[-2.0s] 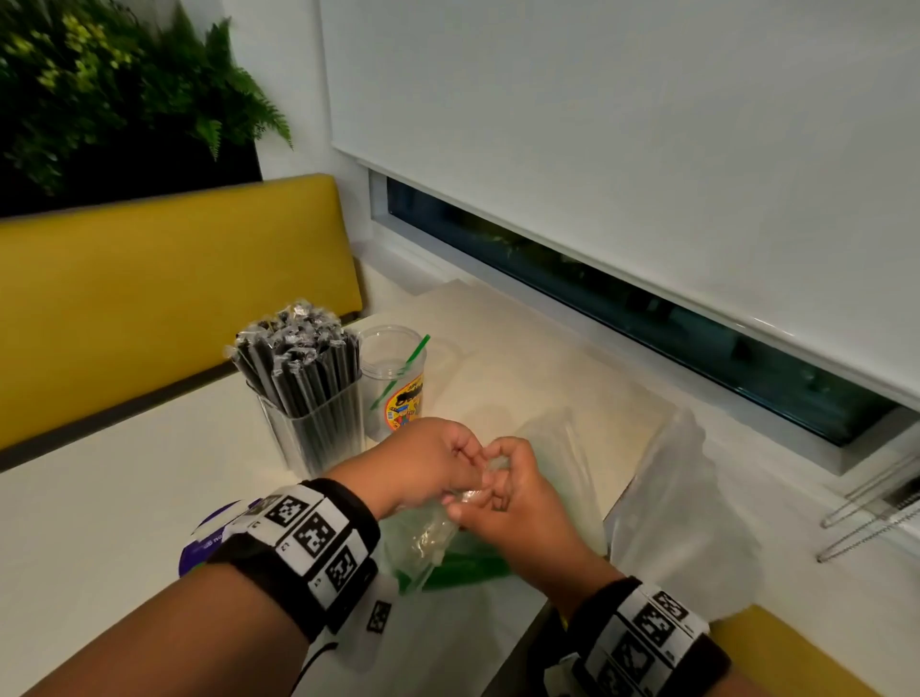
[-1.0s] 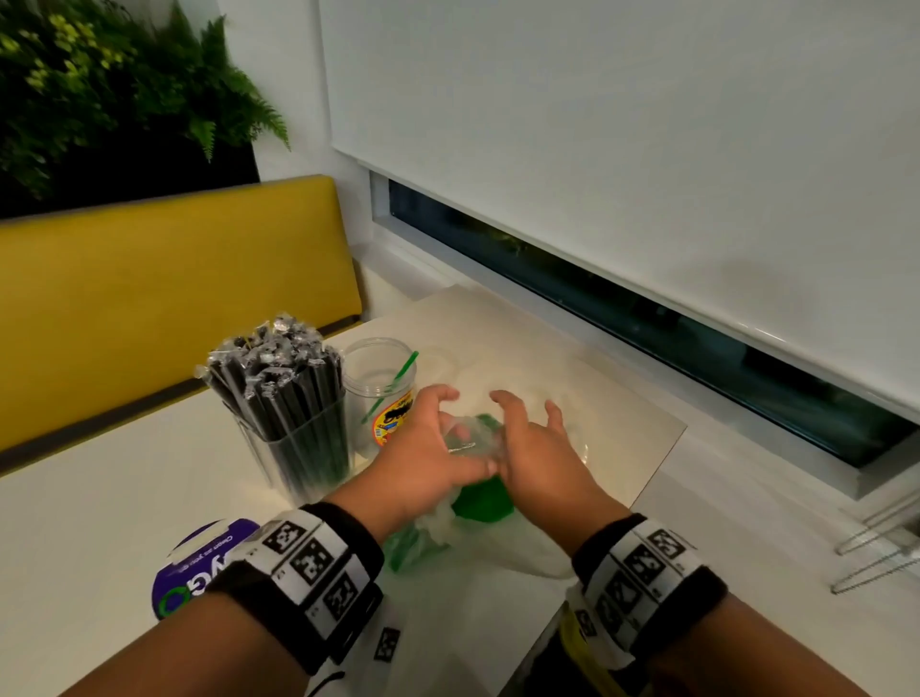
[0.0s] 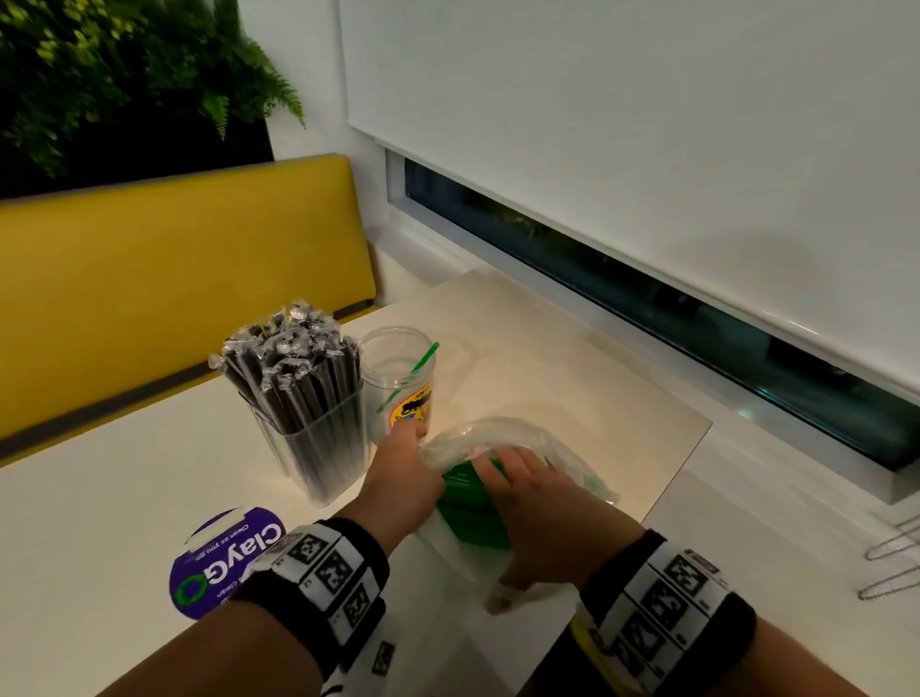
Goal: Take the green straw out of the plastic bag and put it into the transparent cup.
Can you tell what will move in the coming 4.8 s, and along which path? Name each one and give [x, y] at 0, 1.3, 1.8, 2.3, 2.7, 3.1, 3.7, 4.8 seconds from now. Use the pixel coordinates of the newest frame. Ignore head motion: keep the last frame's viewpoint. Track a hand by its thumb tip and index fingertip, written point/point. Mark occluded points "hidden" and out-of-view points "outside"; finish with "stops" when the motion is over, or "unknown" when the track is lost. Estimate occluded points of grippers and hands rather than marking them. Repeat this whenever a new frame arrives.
clear plastic bag: [503, 481] [492, 488] [486, 503] [481, 499] [489, 497] [478, 509] [507, 474] [494, 462]
bunch of green straws: [471, 496] [458, 496] [530, 306] [426, 311] [406, 347] stops
left hand: [442, 471]/[433, 441] [421, 483]/[447, 449] [411, 495]/[423, 471] [407, 475]/[417, 455] [423, 469]/[419, 446] [418, 469]/[419, 472] [435, 435]/[430, 455] [408, 465]/[415, 462]
right hand: [492, 600]/[473, 453] [463, 524]/[449, 497] [519, 252]/[532, 240] [415, 275]/[432, 267] [388, 332]/[415, 251] [415, 375]/[426, 309] [450, 488]/[452, 483] [459, 479]/[459, 466]

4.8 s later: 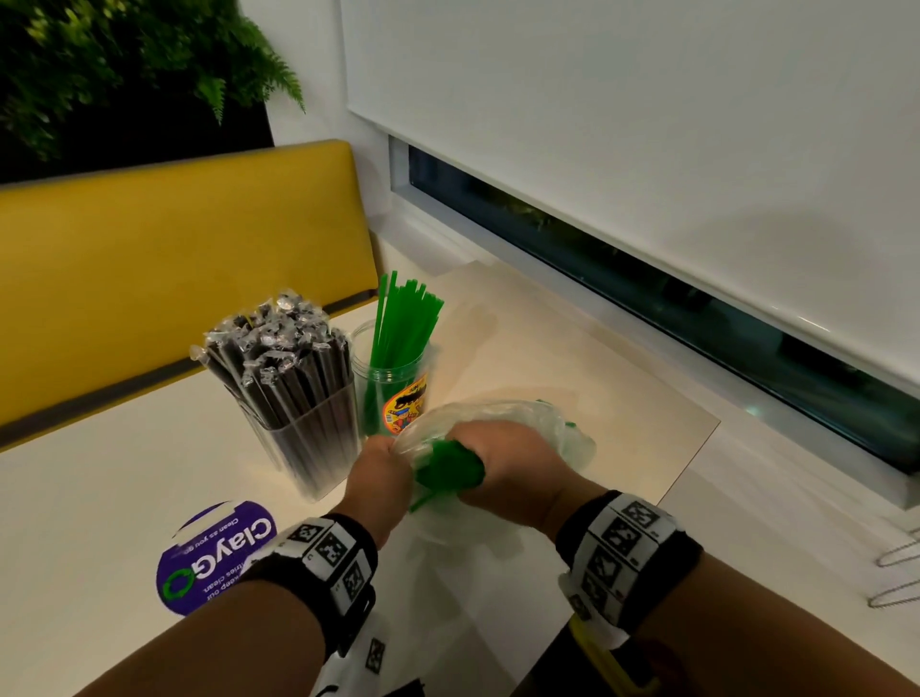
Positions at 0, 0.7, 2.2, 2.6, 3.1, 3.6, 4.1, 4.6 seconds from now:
clear plastic bag: [489, 460] [489, 480] [522, 450] [511, 479] [497, 481] [501, 485] [496, 493] [468, 438]
bunch of green straws: [448, 469] [493, 236] hidden hidden hidden hidden hidden hidden
bunch of green straws: hidden hidden hidden hidden hidden [459, 461] [514, 377] [515, 353]
single green straw: hidden hidden hidden [432, 538] [432, 538] [445, 539] [458, 540] [471, 596]
left hand: [401, 461]/[408, 458] [436, 405]/[388, 359] [449, 473]/[455, 429] [468, 487]/[450, 483] [443, 482]/[435, 465] [431, 472]/[438, 456] [435, 447]/[453, 407] [418, 398]/[414, 382]
right hand: [451, 478]/[451, 464] [465, 211]/[484, 200] [460, 444]/[473, 459] [490, 507]/[471, 481] [471, 528]/[450, 498] [451, 469]/[464, 464] [490, 328]/[513, 317] [512, 300]/[536, 287]

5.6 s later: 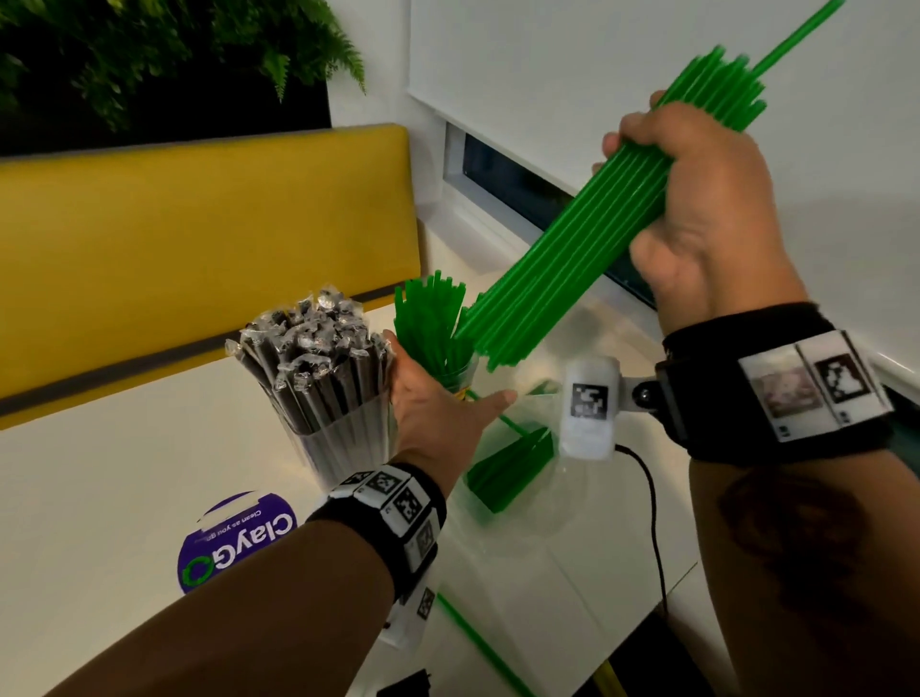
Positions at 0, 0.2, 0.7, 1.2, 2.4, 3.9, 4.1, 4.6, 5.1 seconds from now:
clear plastic bag: [520, 481] [520, 481] [520, 481] [520, 481] [520, 481] [524, 488] [525, 494] [523, 501] [517, 500]
bunch of green straws: [611, 213] [642, 187] [472, 230] [469, 295] hidden hidden hidden hidden hidden
bunch of green straws: hidden hidden hidden hidden hidden hidden [499, 489] [516, 461] [510, 440]
left hand: [509, 390]/[387, 334] [498, 369]/[390, 342] [485, 365]/[400, 338] [481, 359]/[401, 327] [472, 401]/[420, 384] [472, 497]/[464, 491] [482, 480]/[482, 478] [487, 457]/[485, 468] [472, 489]/[472, 455]
right hand: [617, 137]/[638, 120] [634, 132]/[676, 101] [454, 188]/[472, 170] [427, 292]/[462, 263] [504, 491]/[536, 506] [496, 510]/[491, 500] [526, 486]/[517, 484] [524, 466]/[525, 468] [505, 457]/[508, 455]

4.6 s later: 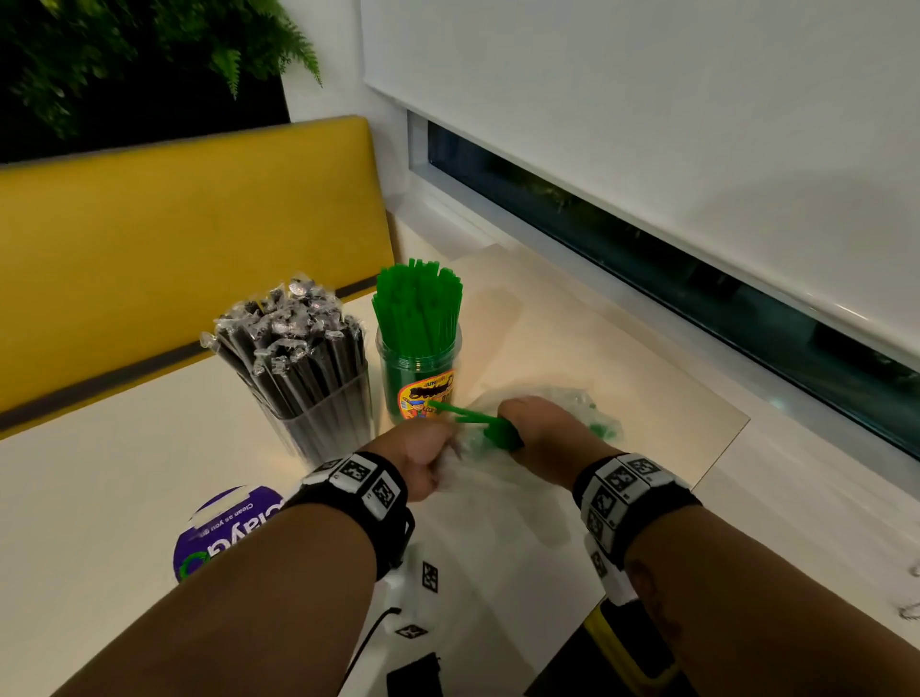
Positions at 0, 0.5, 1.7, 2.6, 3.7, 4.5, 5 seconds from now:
clear plastic bag: [503, 460] [499, 462] [488, 431] stops
transparent cup with orange label: [420, 379] [420, 379] [420, 350] [425, 359] [430, 351] [438, 353] [438, 354]
bunch of green straws: [497, 431] [489, 409] [469, 173] [450, 270] hidden hidden hidden
left hand: [470, 430]/[468, 439] [458, 462]/[456, 431] [432, 344]/[372, 304] [457, 335]/[395, 308] [462, 330]/[390, 301] [474, 334]/[407, 301] [471, 335]/[407, 303]
right hand: [506, 435]/[507, 437] [485, 426]/[488, 424] [447, 146]/[454, 138] [409, 265]/[428, 259] [466, 323]/[458, 300] [478, 305]/[475, 289] [482, 260]/[469, 214]

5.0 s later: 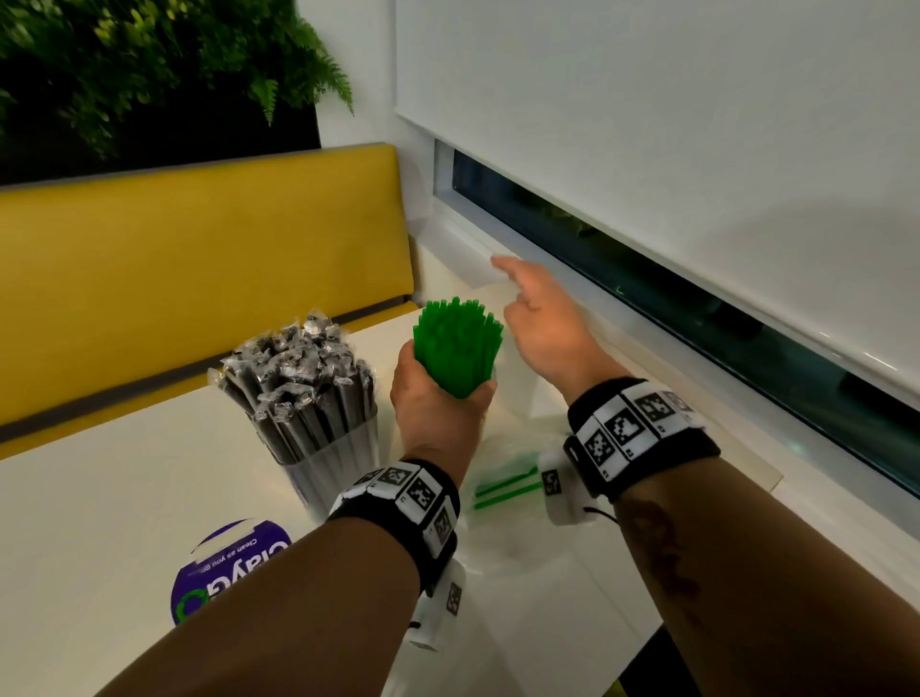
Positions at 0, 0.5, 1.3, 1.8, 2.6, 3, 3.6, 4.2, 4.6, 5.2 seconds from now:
clear plastic bag: [515, 503] [515, 503] [581, 512] [575, 540] [571, 535] [575, 544] [555, 522] [524, 550] stops
transparent cup with orange label: [457, 394] [453, 409] [450, 419] [450, 419] [450, 419] [450, 419] [450, 419] [451, 401] stops
bunch of green straws: [507, 487] [507, 487] [528, 516] [538, 512] [546, 511] [563, 514] [653, 490] [639, 275] [550, 271] hidden
left hand: [492, 378]/[428, 341] [501, 426]/[429, 403] [499, 489]/[498, 495] [511, 480]/[496, 467] [507, 466]/[487, 436] [507, 473]/[511, 476] [488, 471]/[479, 448] [500, 420]/[381, 370] [483, 385]/[391, 326] [485, 391]/[407, 330]
right hand: [509, 304]/[498, 255] [554, 337]/[546, 355] [531, 508]/[520, 486] [530, 517]/[530, 491] [526, 512]/[538, 503] [544, 534]/[539, 517] [597, 422]/[582, 438] [622, 206]/[600, 222] [559, 219]/[543, 226] [483, 219]/[521, 146]

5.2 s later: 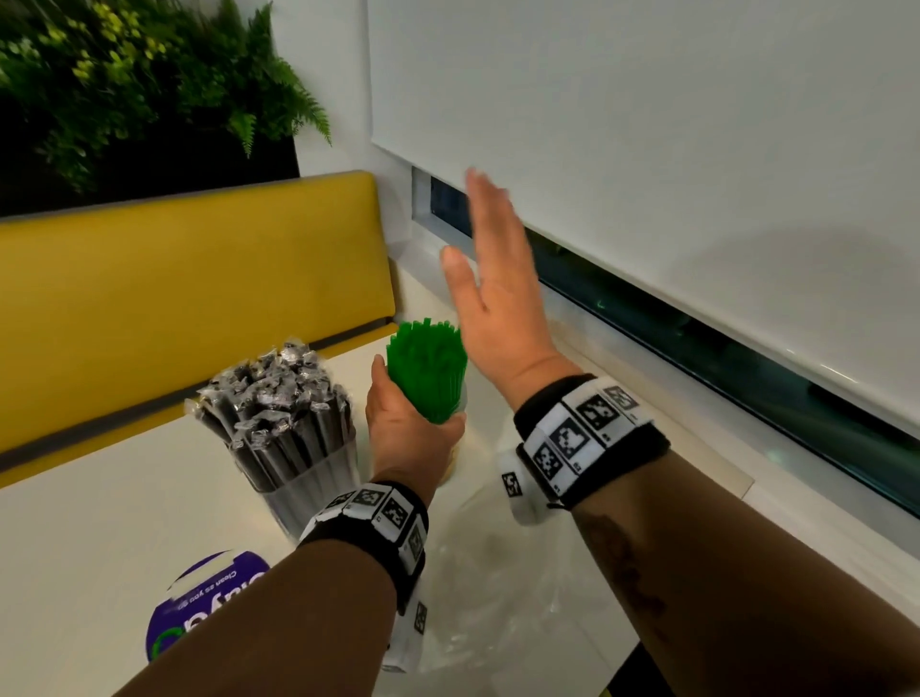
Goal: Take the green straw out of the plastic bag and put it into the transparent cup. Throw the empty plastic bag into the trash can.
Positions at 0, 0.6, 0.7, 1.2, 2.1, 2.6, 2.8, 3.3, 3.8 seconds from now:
clear plastic bag: [496, 568] [496, 568] [496, 568] [556, 584] outside outside outside outside hidden
transparent cup with orange label: [436, 423] [421, 434] [421, 434] [421, 434] [421, 434] hidden hidden hidden hidden
translucent white plastic bag: hidden hidden hidden hidden [521, 649] [521, 649] [521, 649] [509, 629] [646, 638]
left hand: [462, 410]/[385, 353] [510, 485]/[430, 406] [577, 583]/[496, 466] [473, 491]/[489, 497] outside outside [566, 689]/[546, 673] [532, 675]/[510, 654] [639, 661]/[640, 657]
right hand: [449, 248]/[482, 180] [635, 390]/[625, 367] [623, 498]/[640, 455] [626, 538]/[609, 524] outside outside outside/[707, 687] outside/[631, 689] outside

